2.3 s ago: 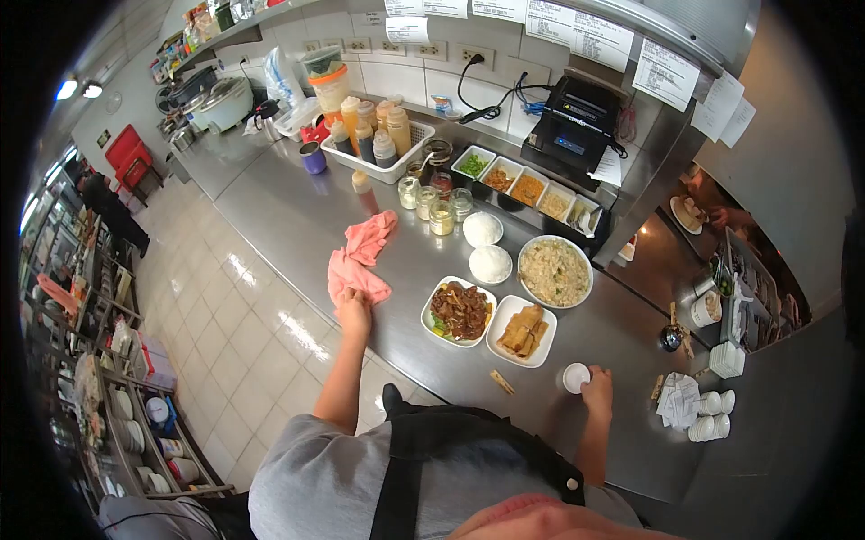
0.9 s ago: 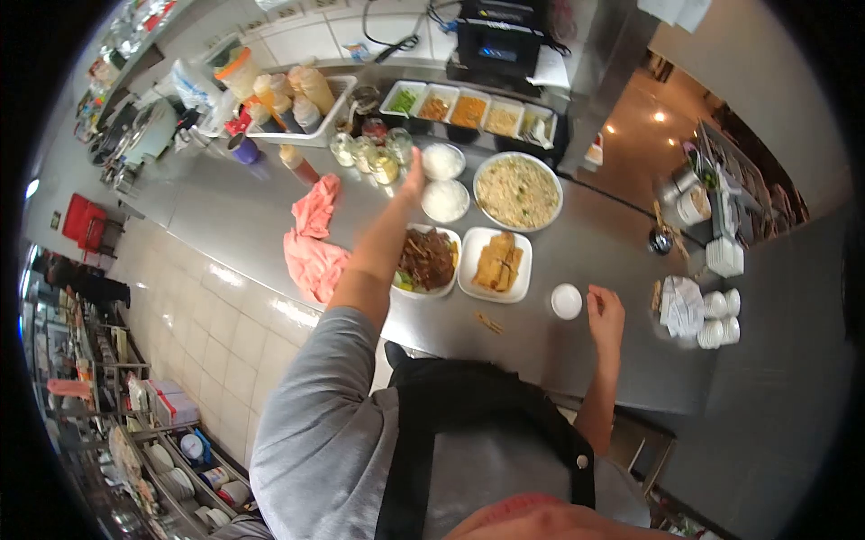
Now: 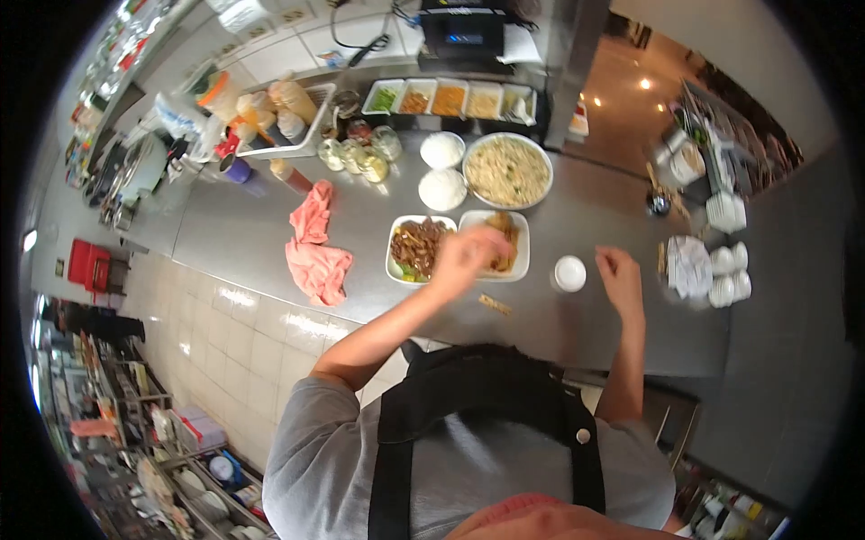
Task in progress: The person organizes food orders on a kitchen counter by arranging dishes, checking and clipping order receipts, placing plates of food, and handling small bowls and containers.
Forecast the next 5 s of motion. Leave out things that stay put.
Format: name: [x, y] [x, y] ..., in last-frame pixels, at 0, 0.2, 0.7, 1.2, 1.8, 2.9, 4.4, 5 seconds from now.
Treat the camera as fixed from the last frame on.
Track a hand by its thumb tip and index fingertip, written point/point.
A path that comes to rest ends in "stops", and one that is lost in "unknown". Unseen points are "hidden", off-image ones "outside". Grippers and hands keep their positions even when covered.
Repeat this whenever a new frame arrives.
left hand: [493, 245]/[503, 250] [585, 408]/[593, 406] [563, 458]/[571, 464] [555, 456]/[559, 464] [559, 456]/[563, 464] [564, 427]/[563, 421] [575, 419]/[580, 417] [581, 462]/[580, 461]
right hand: [602, 259]/[602, 251] [609, 273]/[609, 265] [598, 310]/[597, 300] [601, 305]/[598, 295] [602, 313]/[600, 305] [594, 288]/[596, 280] [551, 442]/[540, 432] [564, 429]/[555, 429]

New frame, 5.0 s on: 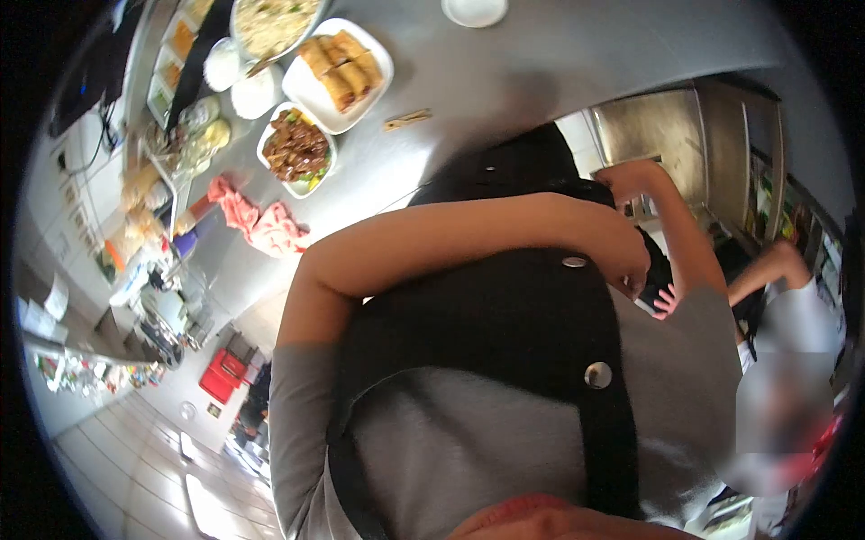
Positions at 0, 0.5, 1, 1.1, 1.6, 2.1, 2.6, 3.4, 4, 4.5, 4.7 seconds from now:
left hand: [631, 300]/[633, 289] [614, 302]/[618, 290] [371, 208]/[387, 184] [340, 208]/[351, 191] [289, 210]/[292, 196] [298, 195]/[292, 185] [299, 195]/[290, 186] [296, 250]/[315, 242] [423, 265]/[430, 273] [424, 206]/[425, 202] [429, 150]/[421, 130]
right hand: [614, 203]/[603, 204] [611, 187]/[611, 190] [409, 129]/[403, 111] [411, 134]/[408, 114] [378, 71]/[378, 65] [379, 71]/[376, 61] [452, 40]/outside [501, 43]/[499, 32] [538, 187]/[538, 180] [526, 61]/[523, 53] outside

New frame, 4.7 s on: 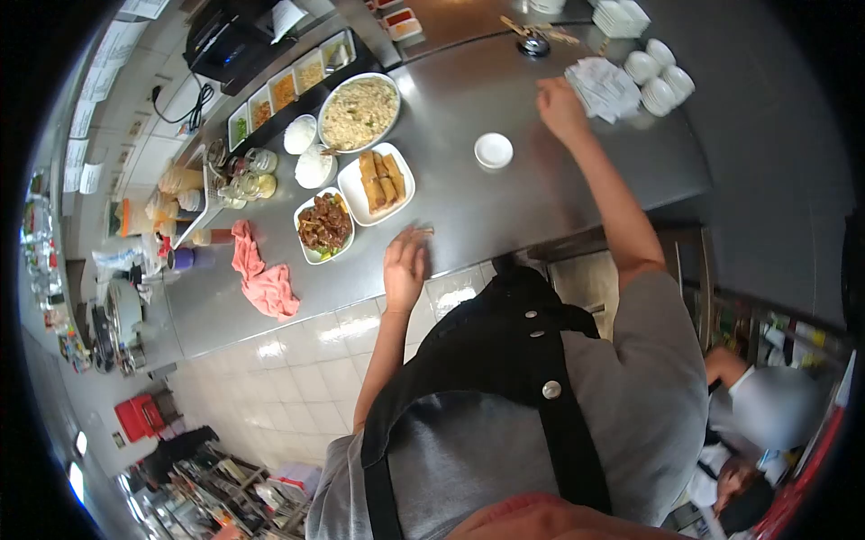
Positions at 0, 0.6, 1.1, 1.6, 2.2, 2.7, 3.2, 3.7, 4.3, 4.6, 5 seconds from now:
large plate of fried rice: [359, 112] [359, 112] [359, 112] [358, 112] [358, 114] [359, 114] [360, 113] [427, 83] [459, 5] outside [463, 27]
wooden clothespin: hidden [561, 40] [438, 121] [445, 184] stops
left hand: [421, 250]/[420, 235] [396, 273]/[398, 259] [368, 266]/[370, 256] [293, 519]/[308, 501] outside [302, 311]/[318, 296] [401, 287]/[365, 279] stops
right hand: [544, 93]/[543, 86] [562, 34]/[566, 33] [446, 111]/[448, 109] [389, 114]/[390, 121] [386, 114]/[386, 121] [388, 112]/[388, 119] [387, 110]/[387, 114] [461, 82]/[457, 87] [477, 12]/[478, 12] [474, 4]/[476, 4] [482, 40]/[481, 36]

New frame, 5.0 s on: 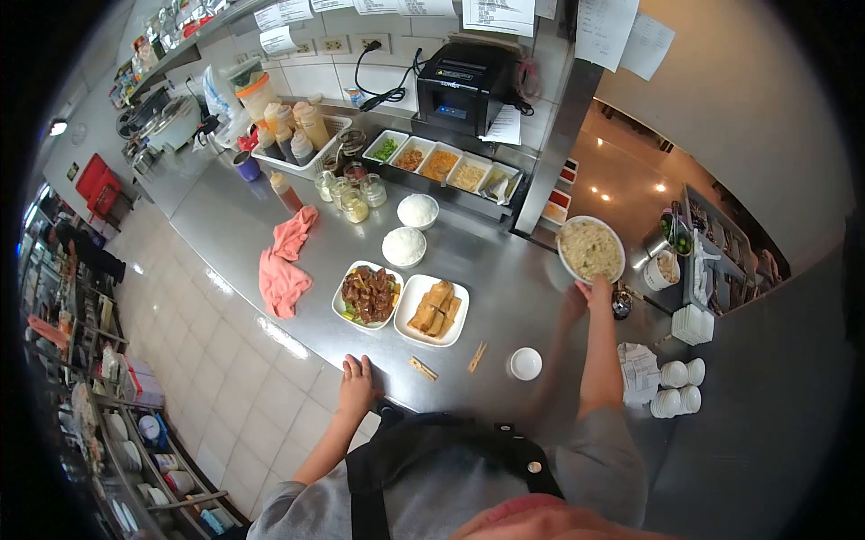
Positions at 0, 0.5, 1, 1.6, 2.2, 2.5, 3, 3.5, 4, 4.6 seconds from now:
large plate of fried rice: [591, 250] [542, 275] [502, 260] [486, 247] stops
left hand: [379, 394]/[362, 357] [381, 395]/[362, 358] [381, 395]/[362, 357] [381, 395]/[361, 357] [366, 392]/[348, 363] [304, 419]/[299, 419] [254, 413]/[261, 419] [231, 373]/[238, 378] [219, 356]/[222, 362] [178, 348]/[180, 351]
right hand: [594, 274]/[595, 269] [548, 307]/[547, 299] [504, 293]/[502, 284] [485, 310]/[493, 297] [464, 356]/[474, 324] [337, 387]/[331, 361] [231, 387]/[226, 371] [209, 355]/[209, 346] [185, 310]/[187, 307] [156, 271]/[161, 268]

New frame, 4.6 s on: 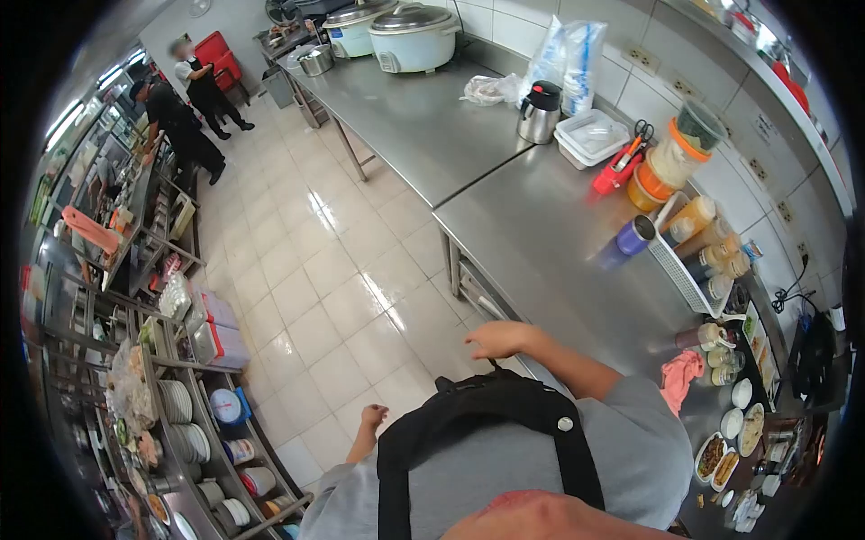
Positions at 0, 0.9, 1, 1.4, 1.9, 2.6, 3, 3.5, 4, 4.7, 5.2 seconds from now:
pink cleaning cloth: [679, 377] [679, 377] [679, 377] [679, 377] [679, 377] [667, 408] [661, 408] [667, 412] [672, 414] [665, 411] [665, 411]
left hand: [389, 407]/[387, 409] [341, 311]/[341, 311] [337, 299]/[337, 299] [374, 236]/[374, 238] [487, 378]/[482, 376] [673, 399]/[678, 396] [673, 404]/[681, 396] [670, 437]/[686, 416] [690, 457]/[699, 446] [687, 501]/[696, 493] [676, 505]/[685, 496]
right hand: [476, 359]/[470, 342] [475, 252]/[484, 226] [466, 245]/[475, 219] [459, 305]/[469, 284] [459, 500]/[461, 503] [645, 473]/[648, 469] [667, 455]/[675, 448] [696, 483]/[695, 472] [732, 502]/[734, 497] [726, 499]/[734, 491] [759, 481]/[767, 477]

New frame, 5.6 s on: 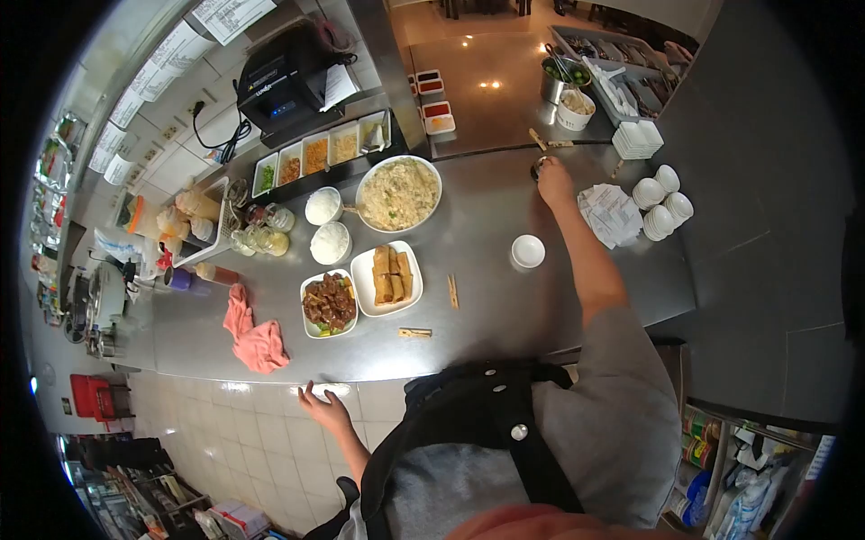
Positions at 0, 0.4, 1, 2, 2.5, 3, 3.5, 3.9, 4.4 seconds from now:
chrome service bell: [541, 170] [519, 186] stops
pair of wooden clothespins: [546, 142] [546, 142] [541, 149] [568, 187] [564, 177] stops
left hand: [325, 393]/[309, 383] [349, 388]/[325, 383] [358, 381]/[325, 381] stops
right hand: [542, 171]/[542, 166] [526, 161]/[525, 158] [547, 151]/[550, 142] [571, 187]/[581, 175] [554, 118]/[566, 98] [561, 192]/[560, 178] [560, 202]/[557, 177] stops

